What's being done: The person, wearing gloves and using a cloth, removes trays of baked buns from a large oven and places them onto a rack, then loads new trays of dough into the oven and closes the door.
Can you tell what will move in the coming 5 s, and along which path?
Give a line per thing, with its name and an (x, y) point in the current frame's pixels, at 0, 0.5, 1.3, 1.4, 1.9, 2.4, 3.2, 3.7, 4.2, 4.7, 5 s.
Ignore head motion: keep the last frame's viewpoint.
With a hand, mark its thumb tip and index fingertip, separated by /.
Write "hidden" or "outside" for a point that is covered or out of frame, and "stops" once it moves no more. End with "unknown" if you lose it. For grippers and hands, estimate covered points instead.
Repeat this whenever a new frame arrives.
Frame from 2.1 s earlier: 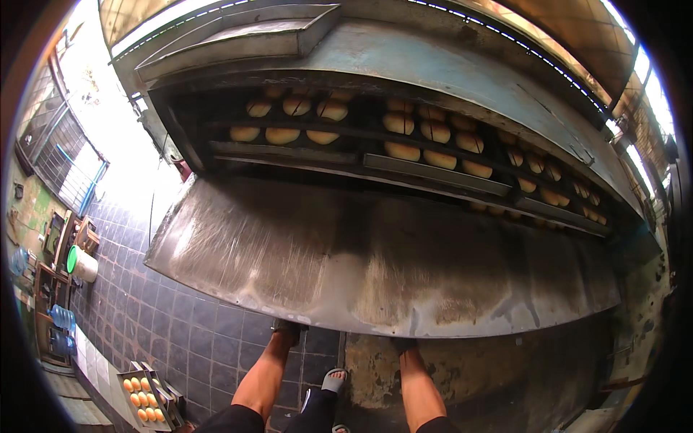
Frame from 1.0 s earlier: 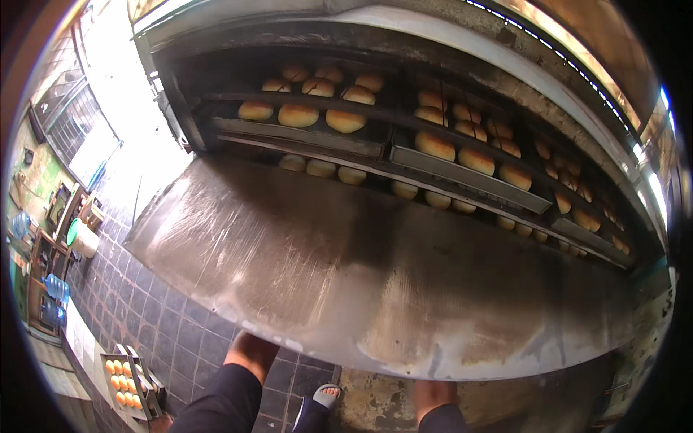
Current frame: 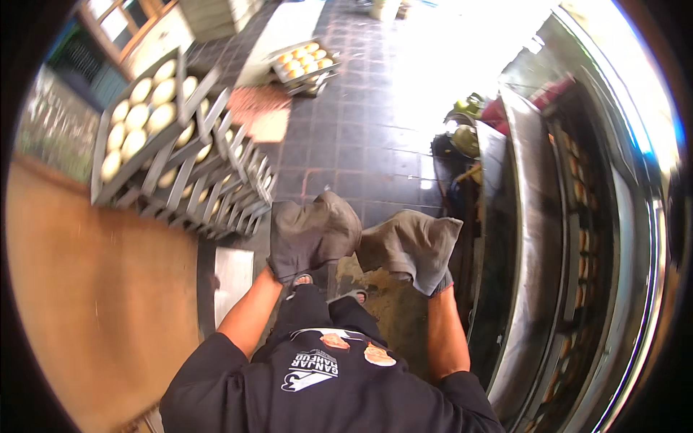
light gray cloth: (412, 247) (282, 289) (220, 285) stops
dark gray-brown cloth: (323, 229) (227, 308) hidden hidden hidden hidden hidden hidden hidden hidden hidden
metal tray of nine dough balls: (141, 121) (141, 121) (141, 121) (141, 121) (128, 122) (120, 110) (346, 353) outside outside outside outside
metal tray of nine dough balls: hidden hidden (158, 170) (158, 170) (158, 170) (168, 172) (153, 135) (347, 335) (471, 429) (525, 408) (536, 399)
left hand: (337, 242)/(346, 223) (242, 292)/(240, 281) (174, 286)/(181, 286) (151, 247)/(161, 244) (163, 178)/(166, 177) (166, 182)/(170, 177) (143, 222)/(150, 214) (230, 325)/(248, 322) (362, 404)/(374, 401) (460, 382)/(465, 380) (478, 382)/(487, 369)
right hand: (397, 249)/(400, 229) (234, 297)/(242, 286) (216, 196)/(225, 211) (221, 126)/(234, 139) (190, 116)/(189, 125) (188, 128)/(184, 134) (322, 429)/(318, 409) outside outside outside outside

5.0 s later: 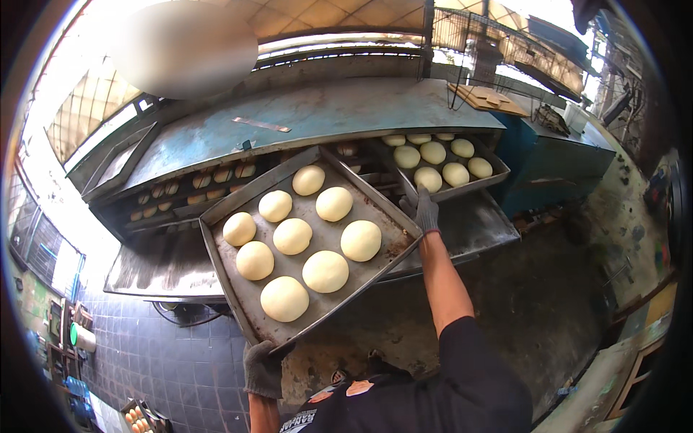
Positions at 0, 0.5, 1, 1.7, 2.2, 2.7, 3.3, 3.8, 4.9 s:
metal tray of nine dough balls: (437, 159) (436, 150) (428, 141) stops
metal tray of nine dough balls: (296, 238) (305, 206) (305, 185) (322, 165) hidden hidden hidden hidden (320, 153)
left hand: (268, 346)/(267, 327) (283, 304)/(284, 292) (276, 263)/(283, 257) (256, 184)/(267, 187) (215, 362)/(218, 357) outside unknown
right hand: (422, 186)/(413, 190) (402, 152)/(407, 161) (407, 160)/(411, 159) (327, 177)/(330, 168) (305, 168)/(307, 155) outside outside outside (233, 307)/(229, 307)

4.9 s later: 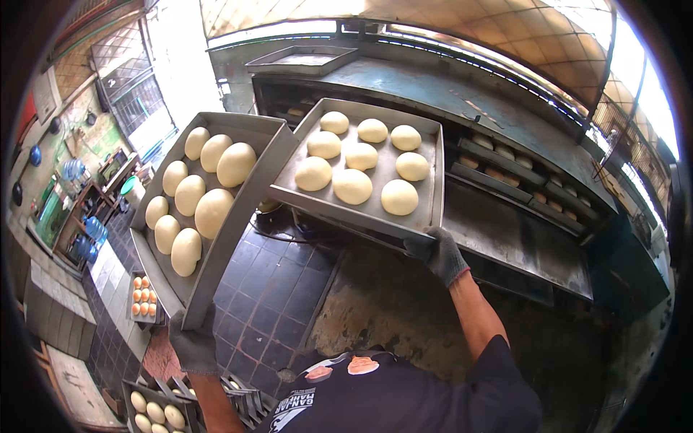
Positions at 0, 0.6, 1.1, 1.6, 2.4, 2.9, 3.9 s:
metal tray of nine dough balls: (195, 200) (229, 165) (252, 147) (273, 130) (301, 111) (294, 103) hidden
metal tray of nine dough balls: (362, 160) (389, 125) (403, 125) (406, 124) (403, 116) (403, 116) hidden
upper teal oven door with steel lining: (471, 222) (471, 222) (471, 222) (471, 222) (471, 222) (362, 175) (449, 135)
left hand: (177, 313)/(183, 297) (193, 232)/(202, 229) (231, 196)/(238, 194) (255, 165)/(260, 165) (328, 125)/(328, 130) (338, 102)/(335, 106) (446, 152)/(431, 131)
right hand: (427, 229)/(415, 229) (437, 173)/(428, 176) (449, 141)/(442, 143) (414, 128)/(413, 125) (385, 221)/(379, 226) (450, 221)/(437, 217) (464, 121)/(484, 115)

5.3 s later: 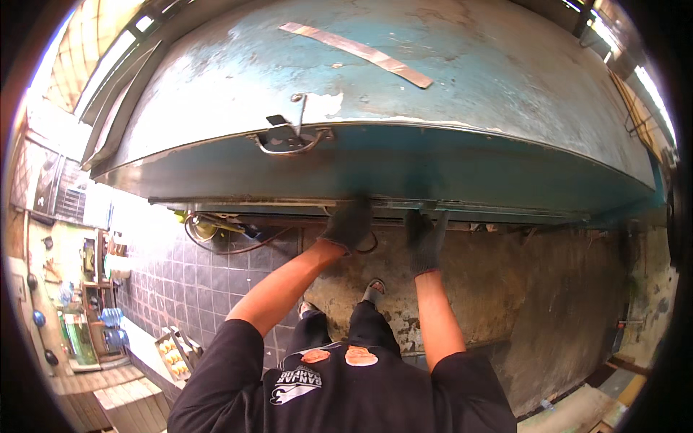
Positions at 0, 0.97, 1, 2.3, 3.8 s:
lower teal oven door with steel lining: (363, 214) (269, 182) stops
left hand: (363, 216)/(368, 204) (266, 401)/(282, 402) (268, 413)/(284, 413) outside outside
right hand: (444, 210)/(420, 201) (353, 307)/(359, 304) (341, 314)/(349, 309) (256, 430)/(262, 427) outside/(252, 432)

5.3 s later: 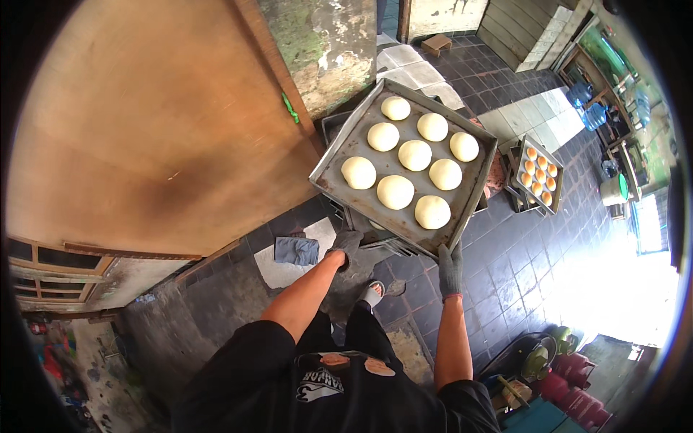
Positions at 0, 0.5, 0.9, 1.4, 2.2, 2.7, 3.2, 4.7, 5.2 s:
light gray cloth: (296, 251) (296, 251) (296, 251) (296, 251) (296, 250) (285, 285) (327, 387) outside (502, 425)
metal tray of nine dough balls: (414, 158) (435, 153) stops
left hand: (360, 233)/(357, 234) (306, 229)/(313, 233) (235, 251)/(239, 257) (259, 271)/(260, 273) (286, 251)/(285, 251) (262, 310)/(275, 299) (326, 381)/(336, 398) outside (504, 432)/outside
right hand: (444, 246)/(452, 229) (454, 278)/(447, 276) (338, 275)/(335, 283) (278, 292)/(280, 295) (289, 284)/(290, 281) (294, 292)/(284, 281) (305, 378)/(327, 372) outside outside

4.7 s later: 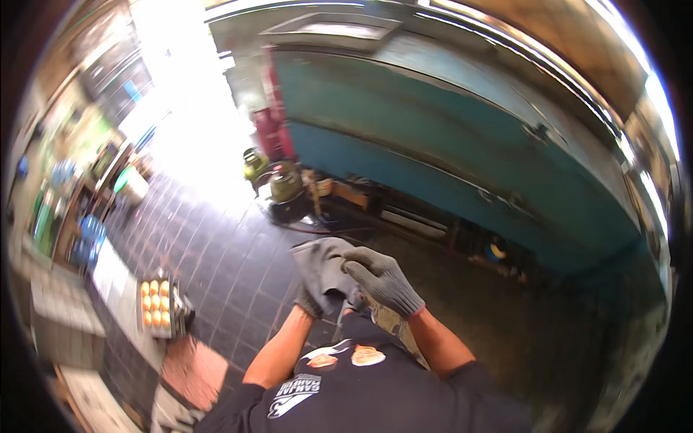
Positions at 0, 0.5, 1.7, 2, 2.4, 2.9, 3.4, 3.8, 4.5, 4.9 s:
light gray cloth: (325, 271) (337, 210) (501, 197) (505, 194) (490, 205) (481, 199) (472, 193) (461, 199) (428, 216) (305, 297)
lower teal oven door with steel lining: (444, 197) (444, 197) (479, 219) (483, 216) (475, 206) stops
left hand: (322, 254)/(341, 249) (335, 217)/(345, 213) (488, 211)/(488, 207) (490, 217)/(490, 201) (477, 231)/(471, 211) (464, 212)/(459, 198) (456, 214)/(453, 198) (436, 210)/(434, 195) (406, 217)/(407, 205) (286, 297)/(298, 283)
right hand: (350, 266)/(344, 260) (381, 209)/(377, 212) (506, 212)/(506, 214) (506, 213)/(506, 214) (505, 221)/(502, 227) (558, 173)/(555, 168) (561, 142)/(562, 143) (557, 135)/(557, 137) (552, 160)/(542, 149) (389, 247)/(382, 243)

